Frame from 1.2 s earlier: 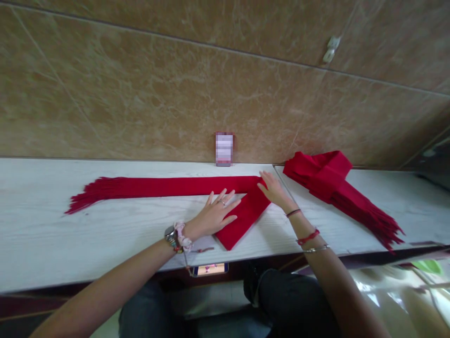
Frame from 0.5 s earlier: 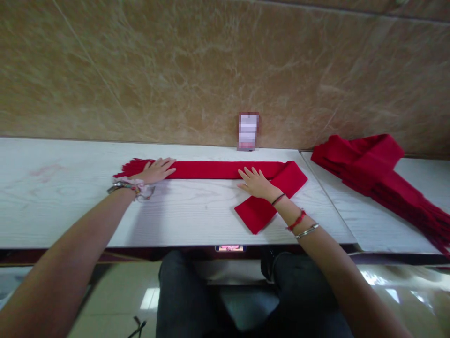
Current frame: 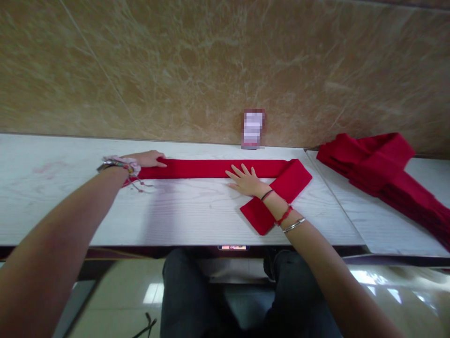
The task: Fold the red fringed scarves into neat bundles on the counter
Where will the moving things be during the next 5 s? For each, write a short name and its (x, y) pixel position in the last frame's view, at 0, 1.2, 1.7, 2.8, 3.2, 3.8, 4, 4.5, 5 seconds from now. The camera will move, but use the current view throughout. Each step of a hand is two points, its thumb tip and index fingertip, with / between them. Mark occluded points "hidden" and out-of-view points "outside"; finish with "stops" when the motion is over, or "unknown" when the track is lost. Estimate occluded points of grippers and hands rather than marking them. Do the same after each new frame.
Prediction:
red fringed scarf: (225, 169) (256, 192) (258, 189) (261, 183) (257, 180) (260, 179) (267, 183) (260, 186) (259, 191)
left hand: (174, 166)/(165, 162) (247, 181)/(249, 175) (262, 174)/(261, 169) (257, 176)/(253, 179) (246, 175)/(249, 174) (243, 167)/(247, 166) (248, 172)/(248, 171) (241, 166)/(236, 159) (234, 181)/(239, 170)
right hand: (227, 185)/(225, 172) (263, 196)/(258, 188) (275, 187)/(270, 191) (290, 171)/(286, 171) (269, 191)/(272, 185) (280, 177)/(277, 175) (309, 199)/(303, 197) (278, 204)/(270, 195) (284, 173)/(281, 165)

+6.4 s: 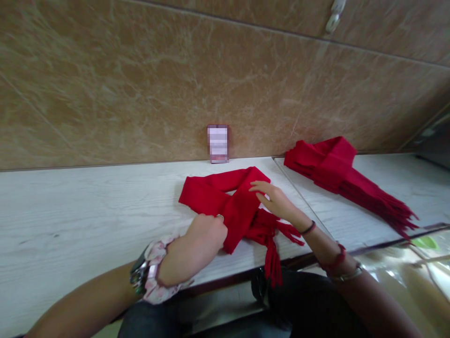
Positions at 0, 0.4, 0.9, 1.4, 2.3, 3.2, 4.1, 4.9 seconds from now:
red fringed scarf: (238, 210) (239, 204) (237, 205) (237, 200) (228, 197) (232, 203) (226, 195) (230, 201)
right hand: (258, 195)/(246, 193) (255, 172)/(256, 167) (254, 182)/(250, 175) (283, 221)/(272, 218) (270, 213)/(255, 216) (264, 174)/(265, 172) (240, 219)/(235, 203) (246, 189)/(239, 187)

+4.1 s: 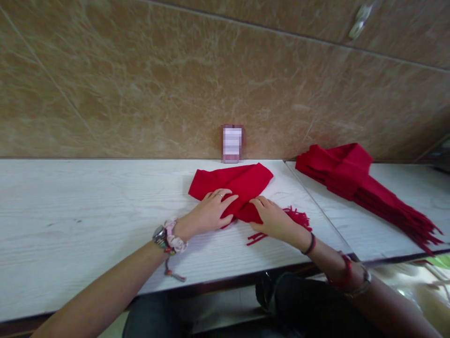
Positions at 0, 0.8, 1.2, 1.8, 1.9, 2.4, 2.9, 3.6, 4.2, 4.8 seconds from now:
red fringed scarf: (239, 194) (242, 201) (238, 199) (236, 198) (236, 198) (238, 200) (239, 204) (238, 199) (239, 200) (239, 204)
left hand: (234, 216)/(239, 199) (229, 234)/(247, 227) (214, 192)/(213, 183) (212, 197)/(220, 192) (222, 203)/(225, 194) (223, 207)/(232, 196) (216, 197)/(220, 187) (204, 188)/(208, 179) (230, 228)/(222, 219) (228, 220)/(229, 220)
right hand: (252, 219)/(247, 203) (257, 190)/(250, 187) (237, 224)/(233, 202) (240, 240)/(225, 226) (239, 241)/(227, 228) (253, 192)/(244, 189) (250, 201)/(234, 195) (231, 234)/(217, 225) (240, 219)/(237, 217) (242, 209)/(242, 211)

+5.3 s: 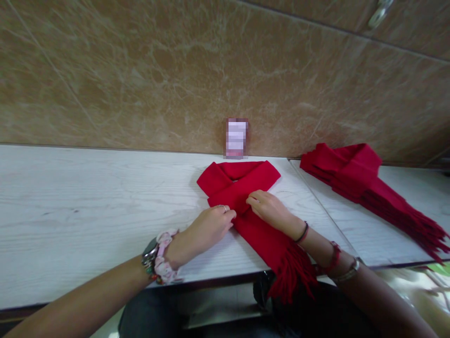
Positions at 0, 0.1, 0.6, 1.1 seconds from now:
left hand: (230, 221)/(232, 222) (230, 221)/(232, 223) (235, 224)/(237, 223) (240, 224)/(250, 211)
right hand: (250, 205)/(248, 208) (251, 203)/(250, 207) (258, 199)/(253, 204) (270, 188)/(266, 191)

